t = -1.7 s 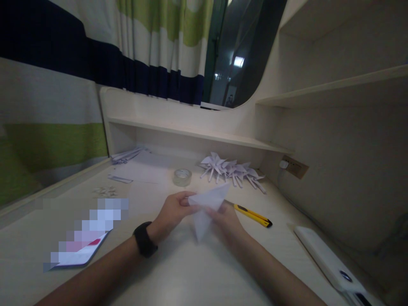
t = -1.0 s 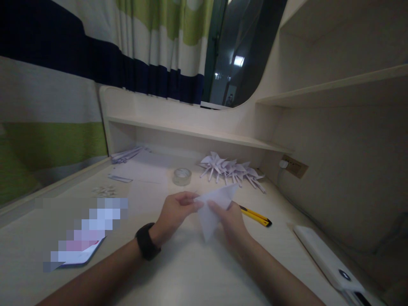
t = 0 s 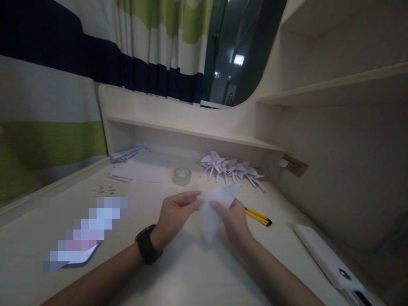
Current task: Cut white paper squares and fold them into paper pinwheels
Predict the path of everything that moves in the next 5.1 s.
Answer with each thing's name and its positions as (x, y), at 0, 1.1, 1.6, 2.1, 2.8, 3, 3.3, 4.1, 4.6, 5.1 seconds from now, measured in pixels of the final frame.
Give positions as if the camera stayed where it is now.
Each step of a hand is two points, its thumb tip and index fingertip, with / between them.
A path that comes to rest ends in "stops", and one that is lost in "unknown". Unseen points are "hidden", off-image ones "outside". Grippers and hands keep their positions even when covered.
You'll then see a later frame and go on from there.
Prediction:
right hand: (212, 202)/(214, 196) (216, 198)/(218, 191) (214, 200)/(218, 191) (213, 201)/(219, 191) (205, 211)/(212, 194) (205, 212)/(212, 194) (206, 211)/(213, 194) (218, 196)/(217, 192) (232, 182)/(231, 185) (233, 175)/(229, 176)

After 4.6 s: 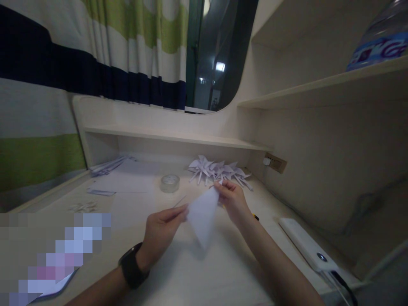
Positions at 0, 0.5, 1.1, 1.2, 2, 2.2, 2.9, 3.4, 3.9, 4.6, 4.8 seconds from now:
folded white paper triangle: (203, 214) (200, 206) (192, 196) (192, 197) (195, 197) (196, 198) (194, 199) (193, 197) (200, 203) (196, 206) (195, 208)
left hand: (188, 212)/(188, 206) (186, 209)/(184, 202) (176, 201)/(172, 194) (175, 200)/(172, 193) (178, 201)/(174, 195) (179, 201)/(176, 196) (178, 200)/(175, 195) (177, 201)/(174, 195) (183, 205)/(183, 203) (203, 185)/(195, 194) (202, 186)/(195, 194)
right hand: (215, 185)/(215, 187) (216, 178)/(212, 180) (205, 165)/(203, 168) (206, 164)/(203, 167) (209, 167)/(205, 170) (211, 166)/(207, 168) (209, 164)/(206, 167) (207, 166)/(206, 169) (209, 166)/(211, 172) (200, 173)/(201, 176) (198, 174)/(200, 176)

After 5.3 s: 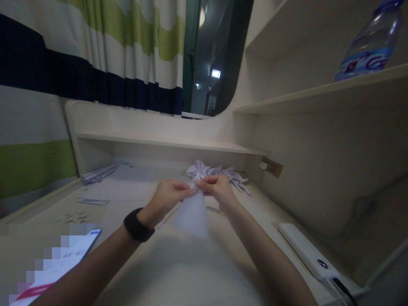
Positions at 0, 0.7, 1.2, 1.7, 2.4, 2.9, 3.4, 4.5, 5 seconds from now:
folded white paper triangle: (192, 214) (188, 206) (186, 209) (182, 228) (177, 229) (176, 228) (173, 224) (167, 220) (167, 219)
left hand: (198, 190)/(195, 196) (194, 184)/(190, 188) (191, 186)/(187, 190) (186, 203)/(184, 208) (182, 204)/(177, 211) (179, 202)/(176, 208) (176, 200)/(172, 206) (170, 196)/(166, 201) (168, 196)/(164, 202)
right hand: (195, 182)/(197, 186) (192, 185)/(193, 188) (191, 191)/(192, 197) (188, 217)/(194, 225) (186, 221)/(193, 233) (186, 225)/(194, 235) (185, 229)/(193, 236) (184, 238)/(194, 243) (187, 243)/(192, 246)

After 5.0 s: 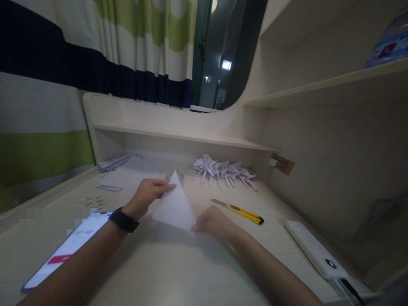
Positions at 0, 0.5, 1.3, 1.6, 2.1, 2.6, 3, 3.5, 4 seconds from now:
folded white paper triangle: (175, 207) (174, 206) (187, 213) (185, 220) (169, 195) (191, 226) (188, 234) (198, 229) (193, 222)
left hand: (177, 186)/(173, 191) (175, 185)/(171, 190) (186, 191)/(183, 197) (190, 197)/(188, 205) (170, 179)/(168, 181) (178, 191)/(182, 194) (190, 216)/(176, 227) (179, 219)/(176, 225) (182, 199)/(178, 206)
right hand: (193, 231)/(198, 234) (192, 230)/(196, 233) (195, 209)/(197, 213) (194, 215)/(196, 218) (207, 201)/(204, 199) (206, 213)/(207, 216) (203, 218)/(203, 221) (213, 214)/(213, 215) (209, 210)/(209, 212)

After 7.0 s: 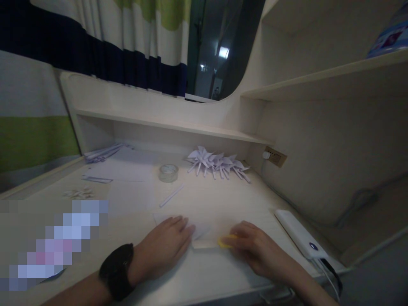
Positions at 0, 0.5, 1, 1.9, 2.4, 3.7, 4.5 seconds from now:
yellow utility knife: (228, 243) (224, 236) (223, 237) (221, 233) (221, 231) stops
right hand: (240, 249)/(223, 246) (238, 246)/(218, 238) (236, 247)/(220, 241) (234, 244)/(220, 239) (233, 239)/(220, 236) (234, 238)/(220, 234) (234, 236)/(220, 230)

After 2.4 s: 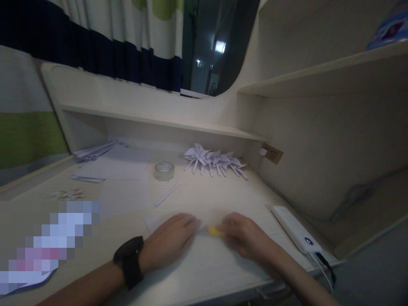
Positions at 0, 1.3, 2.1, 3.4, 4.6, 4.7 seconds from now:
folded white paper triangle: (196, 227) (196, 229) (193, 231) (189, 234) (173, 242) (175, 239)
yellow utility knife: (218, 230) (219, 230) (219, 229) (217, 231) (233, 220) (234, 218)
left hand: (196, 233)/(203, 229) (195, 239)/(205, 233) (189, 243)/(204, 229) (190, 250)/(193, 220) (170, 258)/(178, 242) unknown
right hand: (230, 237)/(217, 234) (231, 235)/(217, 232) (232, 234)/(217, 228) (227, 236)/(219, 235) (241, 228)/(233, 219) (244, 226)/(234, 216)

